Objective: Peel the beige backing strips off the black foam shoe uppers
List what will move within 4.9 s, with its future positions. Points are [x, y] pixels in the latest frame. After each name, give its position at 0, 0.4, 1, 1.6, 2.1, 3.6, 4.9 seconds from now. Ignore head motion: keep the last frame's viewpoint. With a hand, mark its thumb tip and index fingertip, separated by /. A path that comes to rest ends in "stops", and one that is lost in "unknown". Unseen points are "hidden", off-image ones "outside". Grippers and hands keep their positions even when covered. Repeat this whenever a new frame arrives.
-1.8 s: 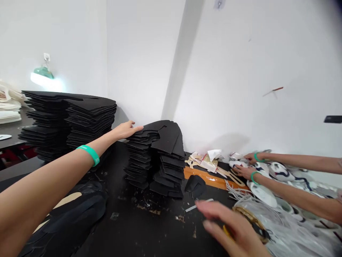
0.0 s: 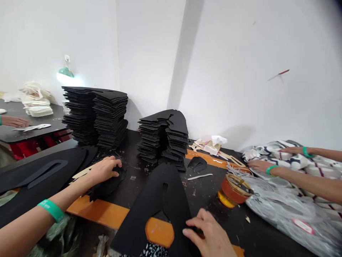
black U-shaped adhesive piece: [107, 178] [108, 176] [161, 187] [170, 178] [171, 181] [168, 178] [170, 169]
thin grey strip: [200, 176] [200, 176] [200, 176] [200, 176] [200, 176] [208, 178] hidden
left hand: [116, 173]/[120, 168] [119, 170]/[121, 163] [162, 179]/[161, 177] [168, 175]/[168, 176] [170, 180]/[172, 185] [168, 174]/[166, 177] [166, 175]/[165, 178]
right hand: [187, 227]/[186, 223] [171, 199]/[170, 187] [172, 179]/[169, 181] [173, 176]/[173, 180] [172, 179]/[171, 182] [194, 179]/[186, 176] [175, 170]/[179, 174]

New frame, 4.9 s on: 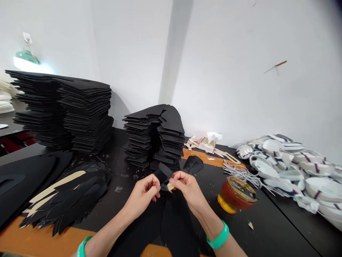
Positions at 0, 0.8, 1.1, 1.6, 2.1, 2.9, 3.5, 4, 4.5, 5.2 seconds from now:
black U-shaped adhesive piece: [165, 178] [164, 188] [165, 193] [160, 197] [160, 203] [164, 217] [163, 207] [163, 206] [165, 204] [167, 206]
beige backing strip: [170, 186] [166, 181] [165, 184] [170, 193] [162, 195] [166, 215] [164, 205] stops
left hand: [159, 186]/[158, 190] [164, 184]/[161, 189] [161, 191]/[159, 194] [155, 194]/[153, 199] [156, 198]/[153, 205] [160, 200]/[156, 204] [161, 188]/[157, 191] [160, 188]/[157, 190] [161, 191]/[156, 190] [165, 191]/[167, 191]
right hand: [170, 179]/[175, 184] [170, 190]/[174, 196] [172, 187]/[178, 195] [183, 183]/[186, 182] [173, 215]/[167, 219] [173, 202]/[175, 204] [171, 191]/[174, 196] [171, 192]/[174, 195] [171, 193]/[174, 193] [186, 217]/[176, 219]

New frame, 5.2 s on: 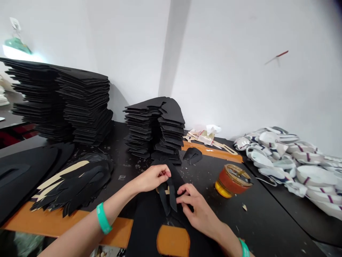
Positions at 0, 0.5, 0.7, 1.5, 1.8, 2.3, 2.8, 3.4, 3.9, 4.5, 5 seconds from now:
black U-shaped adhesive piece: [168, 191] [165, 190] [167, 191] [167, 196] [168, 198] [168, 199] [167, 197] [165, 188] [161, 188] [165, 192] [169, 190]
beige backing strip: [167, 191] [172, 186] [170, 204] [172, 220] [173, 229] [174, 232] [225, 242] [184, 177] [187, 180] stops
beige backing strip: hidden hidden hidden hidden hidden hidden hidden [160, 170] [159, 180] [162, 217] [163, 216]
left hand: [166, 178]/[168, 179] [167, 179]/[169, 180] [165, 185]/[170, 182] [172, 190]/[172, 189] [173, 193]/[173, 190] [174, 199]/[172, 189] [171, 207]/[173, 189] [166, 173]/[164, 177] [160, 165]/[164, 175] [163, 187]/[165, 184] [163, 190]/[165, 186]
right hand: [186, 201]/[177, 202] [175, 188]/[170, 191] [179, 203]/[174, 208] [179, 212]/[175, 218] [180, 219]/[173, 223] [180, 223]/[174, 224] [223, 218]/[233, 229] [187, 180]/[192, 191] [164, 189]/[160, 193] [166, 216]/[162, 222] [166, 219]/[163, 222]

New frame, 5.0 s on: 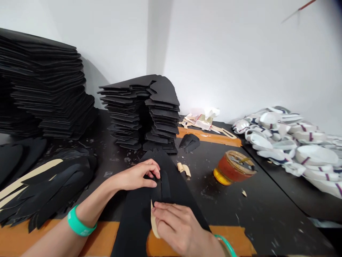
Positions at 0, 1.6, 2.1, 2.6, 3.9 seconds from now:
black foam shoe upper: [158, 198] [156, 200] [10, 223] outside outside
black U-shaped adhesive piece: [162, 187] [160, 195] outside outside hidden
beige backing strip: [154, 221] [185, 217] [195, 184] [204, 156] [204, 156]
black foam shoe upper: [152, 84] [152, 84] [152, 84] [152, 84] [148, 198]
left hand: [156, 185]/[159, 181] [153, 193]/[144, 172] outside outside [71, 153]/[73, 159]
right hand: [158, 221]/[155, 224] [179, 216]/[186, 220] unknown

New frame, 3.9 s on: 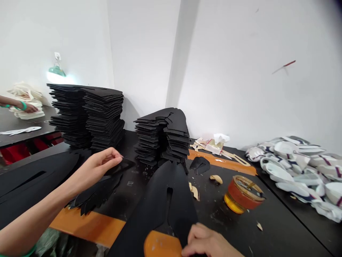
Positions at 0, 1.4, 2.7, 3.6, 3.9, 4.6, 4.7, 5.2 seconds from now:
black foam shoe upper: [163, 203] [167, 213] stops
black U-shaped adhesive piece: [119, 168] [170, 180] [169, 191] [169, 183] [170, 183] [171, 184] [171, 188] [168, 177]
left hand: [123, 159]/[120, 164] [171, 183]/[171, 184] [168, 189]/[170, 192] [165, 184]/[165, 187] [167, 184]/[165, 187] [171, 184]/[168, 188] [170, 184]/[167, 189] [163, 175]/[161, 178]
right hand: outside/[181, 250] [173, 182]/[171, 186] [170, 191]/[170, 193] [172, 182]/[176, 185] [173, 180]/[177, 185] [175, 186]/[180, 193] [175, 186]/[180, 193] [185, 173]/[189, 171]

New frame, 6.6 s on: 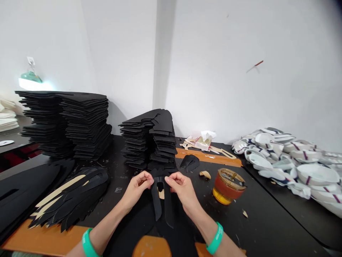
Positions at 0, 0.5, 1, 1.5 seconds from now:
black U-shaped adhesive piece: [161, 191] [156, 201] stops
left hand: [154, 179]/[152, 182] [152, 188]/[151, 190] stops
right hand: [166, 177]/[169, 183] [163, 189]/[168, 195] stops

